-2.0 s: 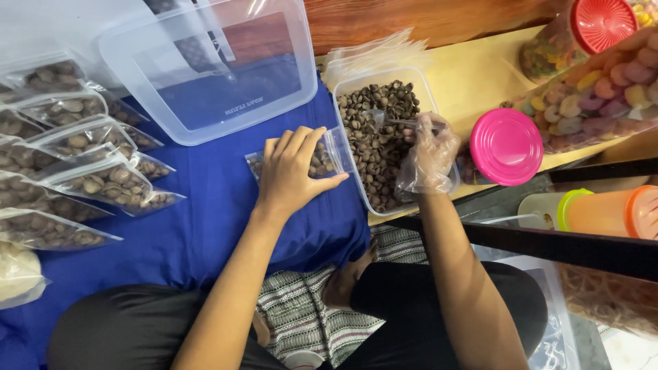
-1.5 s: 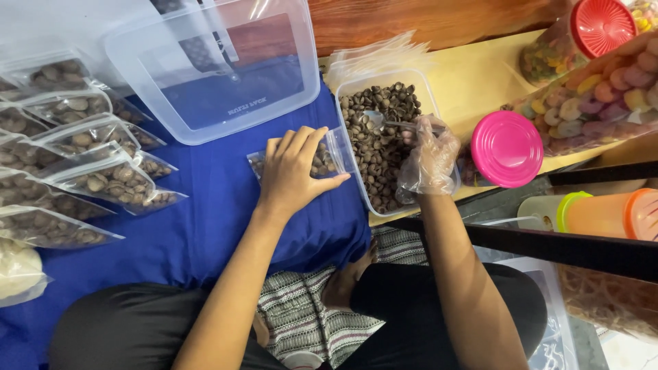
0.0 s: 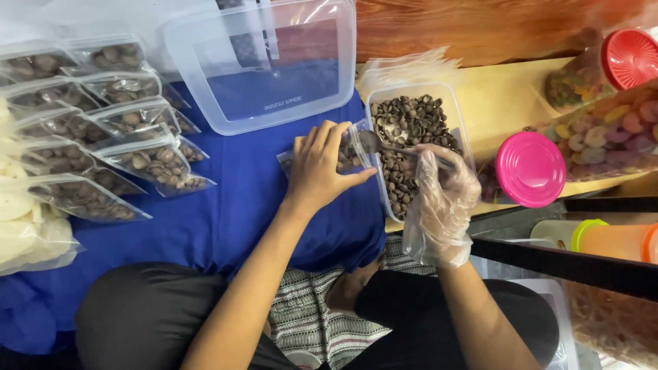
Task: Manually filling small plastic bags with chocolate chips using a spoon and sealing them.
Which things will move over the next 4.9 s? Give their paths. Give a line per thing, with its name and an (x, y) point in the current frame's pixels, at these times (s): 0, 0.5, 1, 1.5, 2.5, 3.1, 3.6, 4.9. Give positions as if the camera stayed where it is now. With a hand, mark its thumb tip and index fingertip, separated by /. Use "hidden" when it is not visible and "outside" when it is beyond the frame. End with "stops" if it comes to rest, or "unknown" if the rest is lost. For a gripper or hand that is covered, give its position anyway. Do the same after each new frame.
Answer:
metal spoon: (405, 151) (426, 147) (418, 154) (440, 137) (392, 128) stops
small zip bag of chocolate chips: (327, 153) (327, 154) (329, 158) (332, 161) (356, 173) (319, 162) (304, 170) (313, 165)
left hand: (373, 173)/(350, 127) (374, 174)/(352, 127) (374, 181)/(357, 132) (372, 182)/(360, 139) (382, 200)/(375, 150) (308, 153)/(305, 153) (290, 152)/(289, 161) (303, 152)/(299, 158)
right hand: (424, 150)/(423, 146) (455, 144)/(451, 139) (450, 148)/(439, 148) (464, 139)/(463, 135) (368, 155)/(371, 144) (360, 152)/(344, 139) (339, 159)/(333, 155) (345, 158)/(339, 156)

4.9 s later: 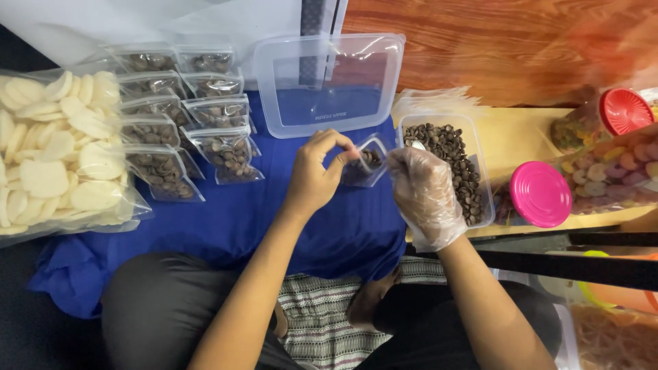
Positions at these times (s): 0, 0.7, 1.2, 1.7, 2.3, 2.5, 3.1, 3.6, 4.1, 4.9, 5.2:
small zip bag of chocolate chips: (363, 163) (361, 165) (362, 170) (360, 172) (360, 172) (360, 173) (357, 171) (359, 172) (358, 172) (364, 189) (390, 178)
left hand: (360, 149)/(355, 154) (368, 185)/(364, 154) (376, 193)/(373, 154) (379, 194)/(375, 158) (374, 194)/(373, 162) (371, 195)/(370, 163) (370, 191)/(368, 161) (372, 195)/(373, 170) (380, 198)/(372, 168) (381, 205)/(383, 174) (416, 208)/(414, 179)
right hand: (388, 162)/(383, 160) (397, 185)/(378, 166) (383, 194)/(355, 163) (392, 182)/(373, 169) (390, 184)/(367, 167) (387, 188)/(362, 171) (390, 185)/(365, 169) (383, 192)/(355, 166) (386, 188)/(365, 170) (402, 173)/(388, 181) (420, 173)/(408, 169)

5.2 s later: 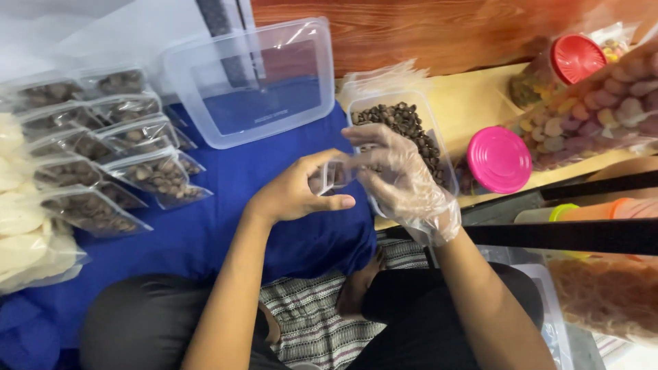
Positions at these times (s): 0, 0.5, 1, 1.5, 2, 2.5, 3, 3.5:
metal spoon: (376, 134) (376, 134) (393, 158) (394, 156) (403, 127) (398, 137) stops
small zip bag of chocolate chips: (327, 178) (331, 177) (321, 169) stops
left hand: (358, 205)/(358, 172) (372, 201)/(356, 159) (366, 195)/(346, 148) (361, 202)/(348, 152) (356, 189)/(347, 143) stops
right hand: (354, 168)/(340, 166) (367, 157)/(364, 151) (401, 171)/(400, 162) (398, 169)/(398, 160) (404, 127)/(406, 120) (407, 131)/(399, 130) (411, 130)/(401, 131) (415, 129)/(404, 133)

